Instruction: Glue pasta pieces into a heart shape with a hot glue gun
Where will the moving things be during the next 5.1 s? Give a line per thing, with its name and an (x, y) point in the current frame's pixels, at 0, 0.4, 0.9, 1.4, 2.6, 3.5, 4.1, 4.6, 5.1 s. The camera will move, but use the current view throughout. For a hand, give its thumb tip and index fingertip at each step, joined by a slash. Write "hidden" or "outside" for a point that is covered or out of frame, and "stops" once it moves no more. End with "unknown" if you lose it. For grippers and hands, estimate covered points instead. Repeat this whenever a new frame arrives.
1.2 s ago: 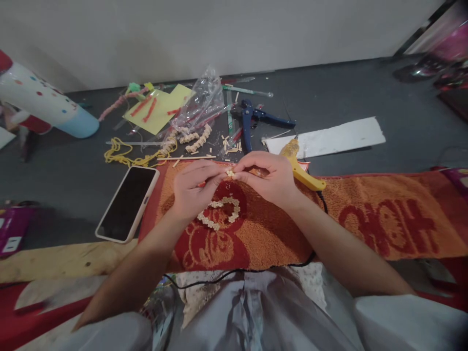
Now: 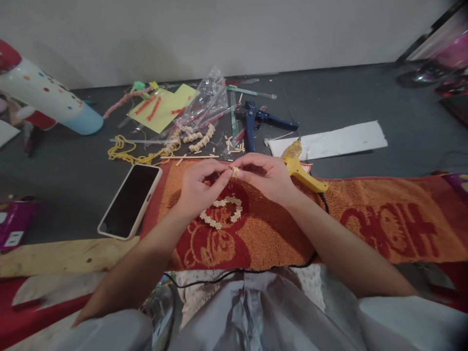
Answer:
left hand: (231, 171)/(232, 176) (230, 172)/(231, 178) (228, 171)/(229, 179) (229, 168)/(230, 171) (218, 167)/(218, 171) (227, 174)/(230, 162) (231, 172)/(232, 167) (230, 174)/(234, 168) (229, 174)/(230, 170)
right hand: (232, 173)/(230, 170) (231, 174)/(230, 171) (229, 175)/(229, 172) (232, 171)/(230, 168) (231, 179)/(234, 178) (239, 165)/(235, 163) (233, 172)/(231, 168) (235, 171)/(232, 170) (231, 175)/(231, 169)

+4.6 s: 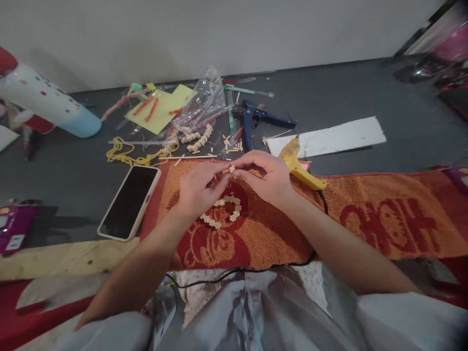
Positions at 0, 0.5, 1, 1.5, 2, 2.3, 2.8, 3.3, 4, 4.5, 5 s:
left hand: (228, 174)/(231, 167) (227, 173)/(228, 169) (230, 174)/(228, 169) (231, 175)/(232, 169) (233, 174)/(235, 174) (235, 175)/(234, 176) (228, 177)/(226, 176) (230, 177)/(227, 175) (233, 175)/(231, 177) (231, 177)/(230, 173) (230, 176)/(229, 171)
right hand: (233, 170)/(230, 169) (228, 175)/(229, 168) (231, 175)/(230, 167) (230, 171)/(233, 167) (231, 172)/(238, 172) (233, 174)/(236, 175) (237, 175)/(227, 175) (237, 172)/(235, 175) (242, 173)/(241, 179) (241, 172)/(235, 175) (242, 172)/(240, 176)

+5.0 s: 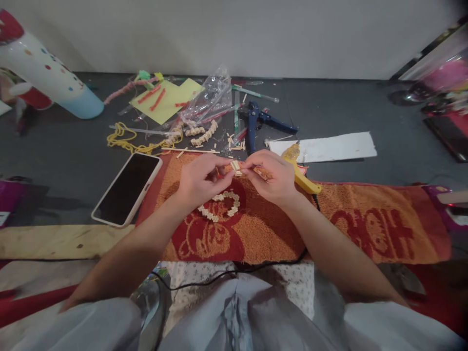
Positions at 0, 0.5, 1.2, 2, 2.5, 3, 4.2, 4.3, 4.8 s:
small cluster of glued pasta sticks: (235, 166) (235, 164) (237, 164) (218, 149) (205, 168) (234, 159) (225, 153) (226, 153) (232, 159)
left hand: (233, 171)/(233, 166) (233, 168)/(229, 169) (237, 167)/(232, 172) (219, 151)/(214, 157) (186, 128)/(189, 135) (233, 164)/(232, 161) (224, 156)/(223, 158) (226, 156)/(224, 158) (232, 162)/(232, 165)
right hand: (245, 168)/(243, 172) (247, 163)/(244, 170) (235, 171)/(236, 165) (258, 153)/(255, 161) (264, 148)/(264, 154) (232, 178)/(229, 149) (278, 134)/(274, 138) (260, 151)/(250, 152) (239, 166)/(237, 160)

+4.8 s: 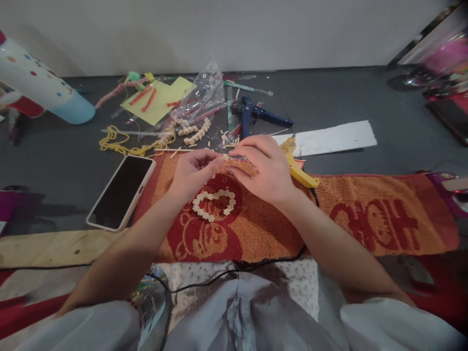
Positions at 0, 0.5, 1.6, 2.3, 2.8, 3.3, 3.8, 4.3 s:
small cluster of glued pasta sticks: (225, 157) (227, 163) (230, 168) (212, 147) (216, 148) (216, 148) (217, 149) (213, 146)
yellow hot glue gun: (296, 169) (296, 169) (296, 169) (296, 169) (291, 167) (293, 164) (345, 135) (279, 142)
left hand: (224, 159)/(224, 163) (234, 170)/(226, 173) (233, 170)/(227, 171) (214, 148)/(208, 151) (218, 153)/(213, 153) (218, 152)/(214, 153) (220, 153)/(214, 154) (216, 150)/(209, 155)
right hand: (230, 163)/(228, 157) (230, 169)/(223, 161) (231, 166)/(225, 167) (251, 151)/(246, 122) (288, 175)/(298, 160) (292, 170)/(296, 174) (342, 136)/(319, 145) (267, 150)/(259, 163)

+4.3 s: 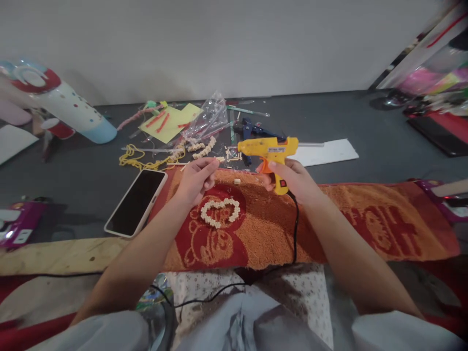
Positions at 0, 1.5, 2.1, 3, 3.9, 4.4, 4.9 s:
small cluster of glued pasta sticks: (220, 159) (222, 158) (222, 158) (216, 156) (194, 147) (196, 147) (199, 148)
yellow hot glue gun: (274, 154) (269, 162) (269, 163) (290, 159) (289, 183) stops
left hand: (223, 162)/(217, 167) (225, 163)/(219, 164) (225, 164)/(222, 161) (218, 159)/(213, 163) (196, 146)/(195, 152) (198, 147)/(198, 152) (201, 148)/(199, 153)
right hand: (266, 161)/(261, 172) (264, 176)/(263, 190) (265, 176)/(262, 188) (283, 169)/(289, 163) (216, 180)/(218, 180) (213, 180)/(214, 178) (215, 178)/(213, 181)

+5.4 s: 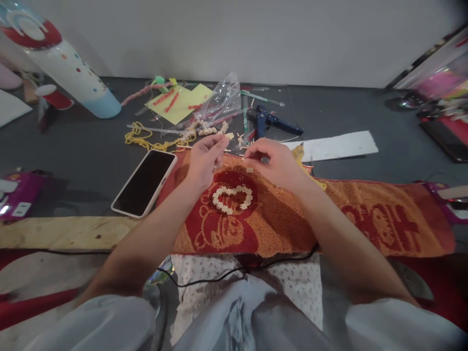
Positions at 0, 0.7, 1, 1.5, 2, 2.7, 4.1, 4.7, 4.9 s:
small cluster of glued pasta sticks: (230, 137) (249, 155) (250, 156) (251, 157) (250, 153) (253, 157) stops
single short pasta stick: (244, 157) (254, 156) (254, 157) hidden hidden hidden hidden hidden hidden
left hand: (232, 138)/(226, 142) (251, 154)/(240, 162) (253, 156)/(244, 162) (254, 158)/(244, 163) (249, 159)/(248, 153) (251, 163)/(251, 157) (255, 159)/(241, 164) stops
right hand: (248, 160)/(246, 162) (258, 156)/(259, 161) (258, 156)/(258, 162) (257, 158)/(255, 162) (254, 158)/(257, 157) (256, 158)/(255, 159) (259, 157)/(257, 164) (258, 157)/(257, 164) (252, 160)/(251, 156)

